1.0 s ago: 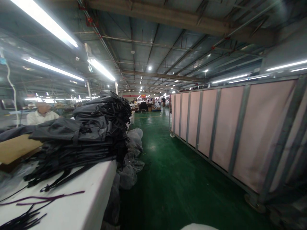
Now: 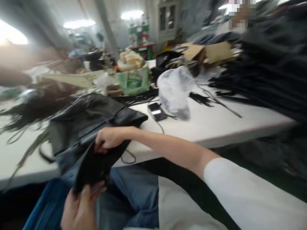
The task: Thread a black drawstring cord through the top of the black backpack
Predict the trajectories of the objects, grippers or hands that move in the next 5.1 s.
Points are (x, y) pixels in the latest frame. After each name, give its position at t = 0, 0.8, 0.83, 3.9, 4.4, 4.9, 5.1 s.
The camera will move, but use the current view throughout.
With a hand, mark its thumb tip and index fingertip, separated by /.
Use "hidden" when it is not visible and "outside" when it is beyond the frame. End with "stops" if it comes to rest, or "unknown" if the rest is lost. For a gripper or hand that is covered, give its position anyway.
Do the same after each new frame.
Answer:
black drawstring cord: (130, 160) (131, 161) (131, 161) hidden (156, 139) stops

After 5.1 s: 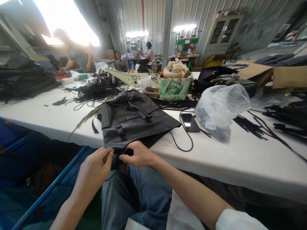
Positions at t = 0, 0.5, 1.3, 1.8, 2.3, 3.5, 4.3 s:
black drawstring cord: (184, 149) (183, 149) (164, 134) (160, 144) (183, 148) (183, 148) (182, 145)
left hand: (113, 152)/(115, 154) (114, 159)/(111, 150) (105, 158)/(101, 148) (133, 147)/(133, 143) (134, 141)/(135, 142) (137, 138)/(137, 138) unknown
right hand: (121, 157)/(119, 158) (128, 149)/(124, 151) (173, 126)/(172, 126) (163, 138)/(160, 140) (142, 148)/(140, 150) (136, 143)/(137, 149) (145, 116)/(140, 120)

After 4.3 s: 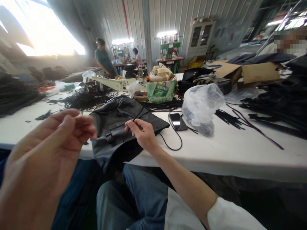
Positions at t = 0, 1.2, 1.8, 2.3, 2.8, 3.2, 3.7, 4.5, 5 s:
black drawstring cord: (167, 146) (169, 146) (170, 150) (163, 153) (156, 152) (157, 152) (157, 145) (153, 168) (152, 162)
right hand: (129, 122)/(126, 126) (168, 130)/(170, 128) (176, 133)/(173, 131) (155, 168)/(152, 167) (148, 167)/(153, 150) (171, 135)/(167, 131) (155, 167)/(151, 166) (168, 126)/(163, 122) (159, 113)/(158, 114)

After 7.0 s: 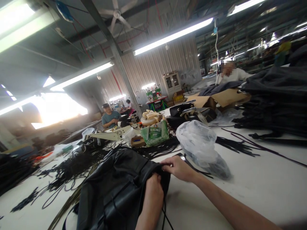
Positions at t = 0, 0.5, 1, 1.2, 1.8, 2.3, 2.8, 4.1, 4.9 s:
black backpack: (119, 190) (119, 189) (119, 188) (119, 188) (119, 188) (118, 188) (118, 188) (117, 191) (114, 197)
black drawstring cord: (166, 214) (165, 213) (165, 213) (165, 213) (165, 213) (164, 213) (164, 213) (166, 216) (169, 225)

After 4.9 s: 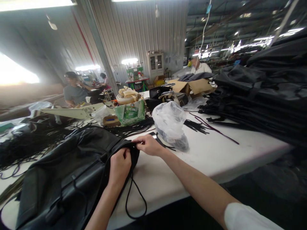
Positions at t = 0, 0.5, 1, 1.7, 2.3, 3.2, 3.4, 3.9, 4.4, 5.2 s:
black drawstring cord: (134, 192) (135, 191) (135, 191) (135, 190) (135, 190) (135, 191) (135, 191) (135, 193) (136, 192) (156, 126)
left hand: (128, 150)/(132, 152) (130, 150)/(133, 155) (130, 151)/(133, 155) (132, 150)/(134, 152) (131, 152)/(134, 158) (131, 151)/(133, 156) (130, 151)/(133, 157) (131, 152)/(134, 160) (134, 151)/(136, 159) (135, 166)/(125, 154)
right hand: (137, 147)/(130, 144) (137, 147)/(130, 144) (137, 146)/(130, 143) (137, 147)/(130, 144) (137, 147)/(130, 144) (138, 147)/(130, 144) (137, 147)/(130, 144) (137, 147)/(130, 144) (135, 148)/(133, 149) (186, 104)/(180, 103)

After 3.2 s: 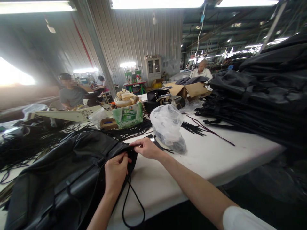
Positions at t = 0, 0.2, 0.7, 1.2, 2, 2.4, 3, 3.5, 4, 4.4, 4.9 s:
black backpack: (66, 180) (65, 181) (67, 183) (67, 183) (68, 184) (68, 182) (71, 187) (80, 172) (75, 176) (69, 180) (75, 175)
black drawstring cord: (132, 195) (132, 195) (132, 197) (133, 196) (154, 128) (163, 129) (169, 125) (163, 122) (144, 144) (148, 144) (147, 142)
left hand: (128, 154)/(130, 158) (128, 154)/(131, 160) (129, 155)/(131, 163) (131, 154)/(133, 161) (132, 169)/(123, 157) (128, 168)/(123, 156) (137, 183)/(136, 164) (142, 187)/(137, 161) (130, 171)/(131, 164) (127, 174)/(127, 166) (135, 177)/(133, 164)
right hand: (135, 149)/(127, 146) (135, 149)/(127, 146) (134, 149)/(127, 146) (132, 151)/(130, 151) (182, 107)/(177, 106) (195, 107)/(199, 104) (207, 93)/(214, 85) (200, 74)/(205, 69) (131, 100)/(128, 98) (117, 143)/(113, 144) (122, 144)/(119, 143)

